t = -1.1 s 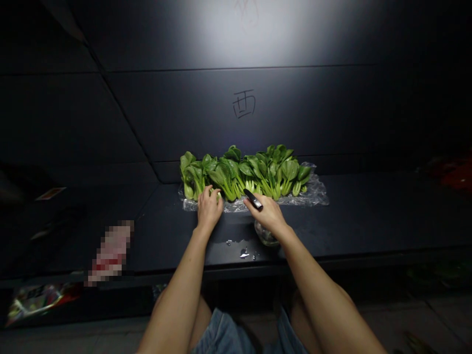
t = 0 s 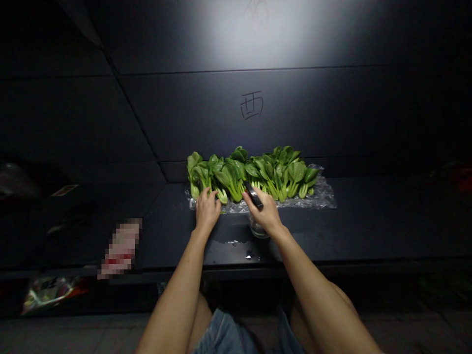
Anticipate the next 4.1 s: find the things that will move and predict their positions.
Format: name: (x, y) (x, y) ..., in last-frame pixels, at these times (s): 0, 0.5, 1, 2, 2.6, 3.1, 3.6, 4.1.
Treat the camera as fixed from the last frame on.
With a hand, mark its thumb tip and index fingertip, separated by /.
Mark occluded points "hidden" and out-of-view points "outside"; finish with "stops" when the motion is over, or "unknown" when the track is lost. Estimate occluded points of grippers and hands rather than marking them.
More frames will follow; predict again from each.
clear spray bottle with black nozzle: (257, 216) (252, 216) (251, 222) (248, 228) (237, 225) (228, 221) (219, 216) (220, 210)
left hand: (217, 200)/(218, 192) (211, 200)/(211, 192) (208, 200)/(208, 192) (203, 202)/(203, 194) (197, 203)/(197, 195) (192, 202)/(192, 195) (184, 204)/(187, 196) (187, 203)/(190, 195)
right hand: (244, 193)/(245, 199) (237, 195)/(239, 199) (233, 201)/(236, 203) (227, 208)/(231, 211) (217, 208)/(222, 212) (208, 206)/(212, 208) (199, 203)/(202, 203) (202, 196)/(204, 195)

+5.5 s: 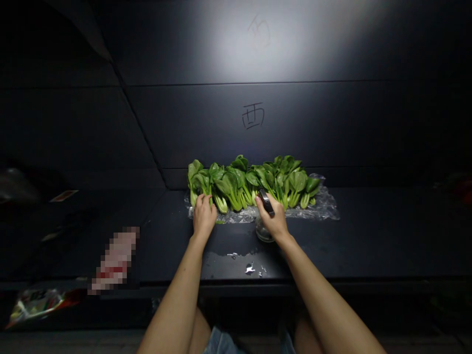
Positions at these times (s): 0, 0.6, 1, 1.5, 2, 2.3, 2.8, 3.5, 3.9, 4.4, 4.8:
clear spray bottle with black nozzle: (265, 220) (269, 220) (271, 218) (277, 220) (287, 220) (289, 220) (293, 219) (307, 222) (306, 223) (304, 221) (301, 220)
left hand: (211, 204)/(212, 195) (213, 204)/(213, 195) (213, 204)/(212, 194) (215, 205)/(215, 195) (220, 206)/(220, 195) (221, 207)/(222, 198) (226, 206)/(228, 196) stops
right hand: (257, 197)/(256, 202) (262, 199)/(260, 198) (265, 197)/(263, 200) (270, 197)/(269, 201) (281, 196)/(281, 206) (283, 196)/(281, 201) (287, 196)/(285, 201) (304, 196)/(300, 202) (302, 197)/(299, 204) (300, 197)/(297, 202) (295, 198)/(292, 199)

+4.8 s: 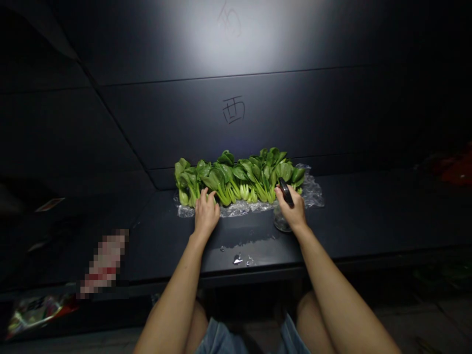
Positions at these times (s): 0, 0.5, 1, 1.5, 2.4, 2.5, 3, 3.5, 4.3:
clear spray bottle with black nozzle: (284, 209) (279, 211) (269, 215) (294, 221) (299, 223) (296, 223) (275, 219) (264, 208) (267, 222)
right hand: (277, 189)/(276, 191) (268, 191)/(268, 193) (259, 192)/(259, 197) (285, 193)/(284, 199) (286, 196)/(287, 205) (283, 195)/(284, 204) (263, 192)/(264, 201) (256, 184)/(256, 190) (249, 201)/(252, 206)

